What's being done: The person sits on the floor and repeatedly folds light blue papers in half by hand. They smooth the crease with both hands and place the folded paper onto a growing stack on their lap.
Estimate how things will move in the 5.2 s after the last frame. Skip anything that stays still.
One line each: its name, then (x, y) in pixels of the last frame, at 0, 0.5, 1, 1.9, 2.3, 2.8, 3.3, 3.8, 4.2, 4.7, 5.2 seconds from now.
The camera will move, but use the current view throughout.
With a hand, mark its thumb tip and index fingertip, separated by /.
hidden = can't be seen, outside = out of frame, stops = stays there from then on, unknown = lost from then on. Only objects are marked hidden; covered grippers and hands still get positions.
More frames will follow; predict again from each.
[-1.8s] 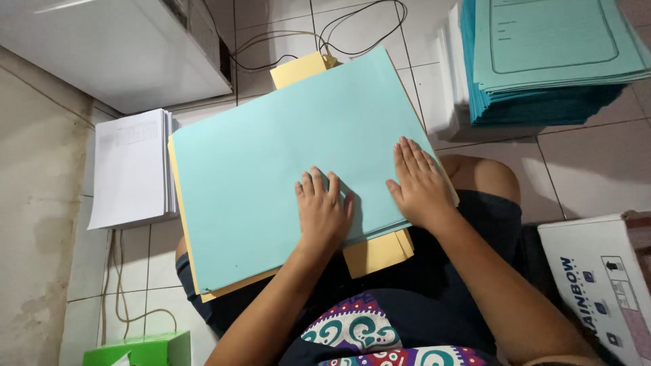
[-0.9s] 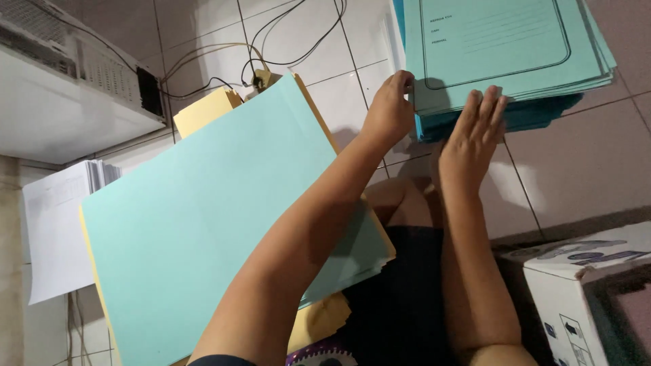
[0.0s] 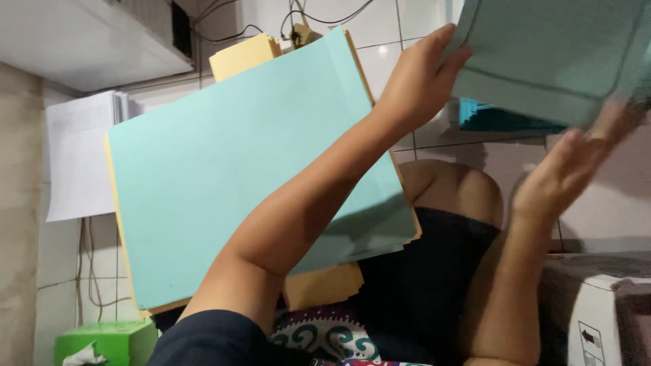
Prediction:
light blue printed paper folder: (554, 56) (259, 135) (247, 187) (248, 186) (263, 169) (219, 201) (214, 205) (243, 185) (236, 184) (244, 182) (243, 182)
left hand: (466, 50)/(444, 62) (203, 205)/(206, 189) (245, 227)/(224, 179) (241, 231)/(224, 181) (243, 224)/(222, 175) (174, 201)/(178, 171) (200, 175)/(190, 143) (246, 137)/(228, 112) (253, 145)/(229, 113) (252, 141)/(228, 110) (271, 201)/(253, 168)
right hand: (574, 137)/(620, 105) (360, 187)/(371, 141) (349, 196)/(362, 155) (342, 195)/(356, 159) (413, 200)/(400, 197) (234, 246)/(234, 199) (238, 243)/(240, 204) (294, 186)/(320, 146) (324, 164)/(350, 125) (296, 93)/(321, 53) (326, 164)/(352, 124)

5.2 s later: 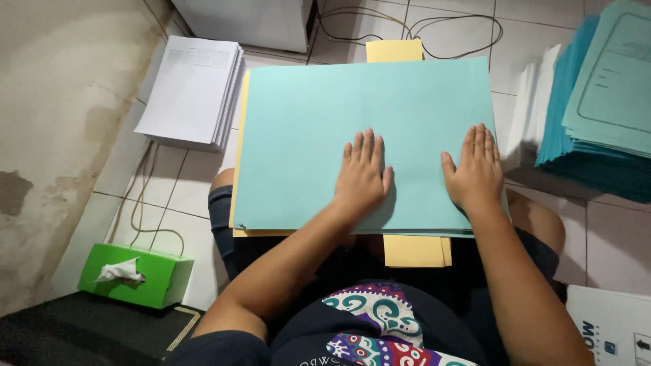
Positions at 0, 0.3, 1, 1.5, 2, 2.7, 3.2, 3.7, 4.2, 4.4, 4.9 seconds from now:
light blue printed paper folder: (366, 147) (365, 151) (365, 150) (354, 147) (355, 168) (355, 157) (322, 153) stops
light blue printed paper folder: (614, 76) (614, 76) (614, 76) (614, 76) (614, 76) (614, 76) (614, 76) (614, 76) outside outside (650, 101)
left hand: (389, 169)/(380, 138) (385, 137)/(368, 111) (393, 184)/(389, 154) (378, 182)/(368, 152) (388, 109)/(368, 84) (367, 92)/(351, 68) (528, 123)/(532, 117) (574, 119)/(559, 113) (570, 116)/(556, 115) (580, 126)/(553, 126) (561, 104)/(556, 105)
right hand: (443, 155)/(472, 131) (443, 155)/(472, 130) (442, 152)/(472, 129) (455, 179)/(479, 150) (434, 105)/(455, 79) (451, 165)/(473, 140) (557, 185)/(583, 163) (573, 164)/(621, 143) (571, 164)/(619, 142) (576, 160)/(616, 143) (569, 169)/(618, 145)

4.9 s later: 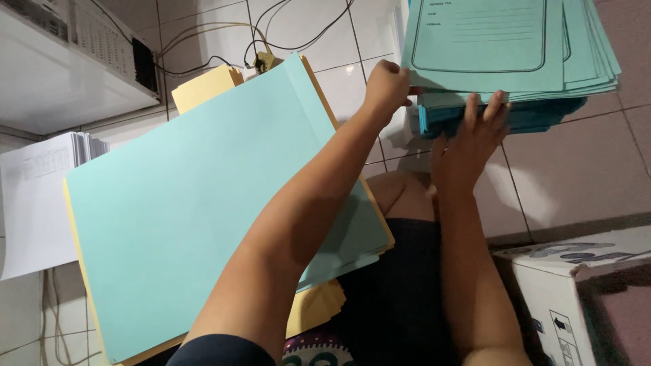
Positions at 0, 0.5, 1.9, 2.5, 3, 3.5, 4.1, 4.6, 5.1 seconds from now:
light blue printed paper folder: (483, 36) (343, 103) (253, 191) (256, 189) (240, 189) (174, 246) (219, 212) (222, 207) (224, 207)
left hand: (403, 69)/(403, 69) (244, 218)/(251, 189) (240, 278)/(206, 220) (238, 271)/(207, 218) (222, 259)/(210, 219) (17, 313)/(62, 248) (227, 172)/(212, 145) (224, 174)/(209, 148) (231, 186)/(215, 149)
right hand: (445, 134)/(475, 95) (411, 176)/(426, 146) (324, 224)/(336, 178) (336, 215)/(340, 172) (303, 196)/(295, 169) (207, 282)/(205, 235) (206, 279)/(211, 240) (313, 198)/(328, 163) (281, 117)/(289, 84)

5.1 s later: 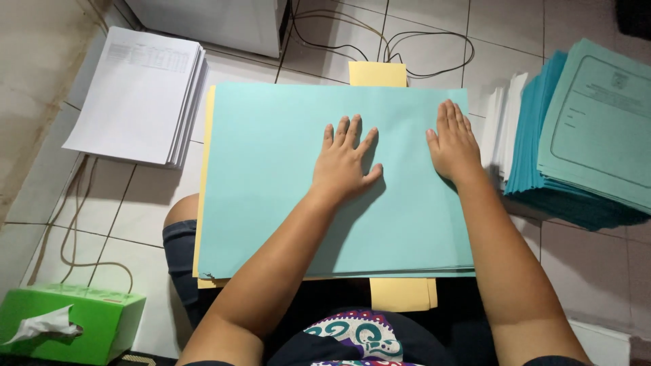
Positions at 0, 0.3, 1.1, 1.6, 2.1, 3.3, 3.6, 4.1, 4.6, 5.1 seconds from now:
light blue printed paper folder: (341, 181) (337, 181) (347, 175) (345, 181) (345, 179) (322, 177) stops
light blue printed paper folder: (602, 117) (602, 117) (602, 117) (602, 117) (602, 117) (602, 117) (602, 117) (602, 117) (596, 148) (599, 146)
left hand: (380, 167)/(375, 131) (380, 160)/(370, 126) (362, 194)/(349, 164) (376, 115)/(348, 86) (367, 107)/(342, 83) (519, 168)/(512, 162) (542, 167)/(545, 152) (539, 164)/(545, 158) (527, 157)/(514, 162) (538, 158)/(524, 160)
right hand: (428, 131)/(441, 108) (428, 130)/(443, 107) (429, 218)/(450, 189) (437, 177)/(461, 150) (427, 136)/(449, 113) (561, 207)/(567, 189) (551, 194)/(572, 177) (558, 191)/(569, 176) (554, 188)/(562, 175) (535, 193)/(546, 169)

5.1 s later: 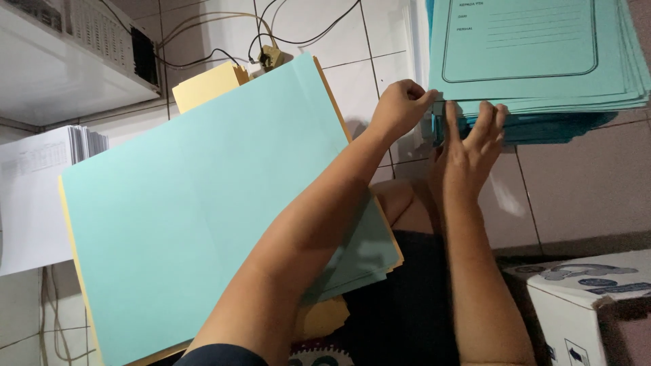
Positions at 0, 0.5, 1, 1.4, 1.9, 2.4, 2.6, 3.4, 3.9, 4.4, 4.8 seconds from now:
light blue printed paper folder: (519, 39) (521, 38) (481, 64) (295, 153) (264, 184) (219, 214) (225, 208) (299, 127) (221, 162) (168, 186) (161, 192)
light blue printed paper folder: hidden hidden hidden hidden (345, 158) (313, 167) (307, 169) (518, 12) (474, 30) stops
left hand: (433, 94)/(426, 101) (429, 96)/(439, 83) (389, 130)/(404, 120) (198, 333)/(198, 332) (170, 289)/(167, 272) (149, 293)/(147, 300) (151, 287)/(155, 285) (226, 233)/(224, 225) (163, 258)/(162, 251) (125, 297)/(118, 286) (109, 313)/(107, 302)
right hand: (461, 133)/(452, 103) (452, 125)/(457, 97) (544, 184)/(516, 132) (378, 243)/(373, 197) (327, 226)/(337, 210) (301, 246)/(308, 230) (300, 257)/(305, 219) (609, 94)/(605, 57) (604, 196)/(615, 187) unknown

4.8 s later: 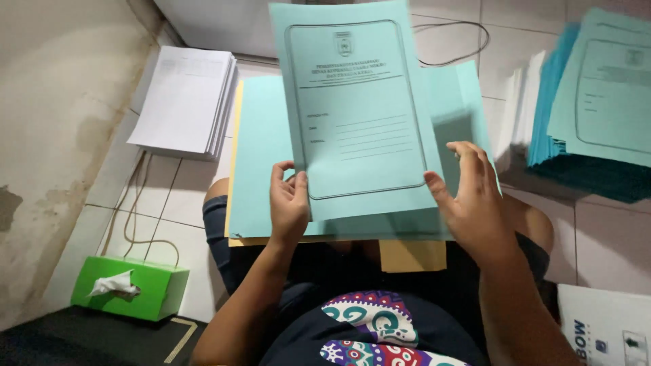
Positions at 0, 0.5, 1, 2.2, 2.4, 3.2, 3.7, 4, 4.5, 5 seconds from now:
light blue printed paper folder: (354, 112) (412, 144) (411, 148) (394, 123) (367, 156) (365, 158) (361, 160) (366, 157) (360, 154) (358, 157)
left hand: (305, 176)/(302, 169) (343, 177)/(341, 153) (363, 196)/(358, 154) (347, 180)/(356, 153) (321, 160)/(329, 134) (375, 124)/(377, 104) (377, 130)/(379, 107) (376, 130)/(379, 108) (378, 125)/(372, 98) (385, 126)/(373, 97)
right hand: (429, 177)/(448, 149) (463, 190)/(481, 162) (463, 194)/(480, 162) (351, 157)/(356, 131) (344, 188)/(347, 158) (359, 188)/(358, 162) (411, 178)/(434, 153) (452, 178)/(481, 158) (447, 183)/(464, 153) (429, 92)/(446, 71)

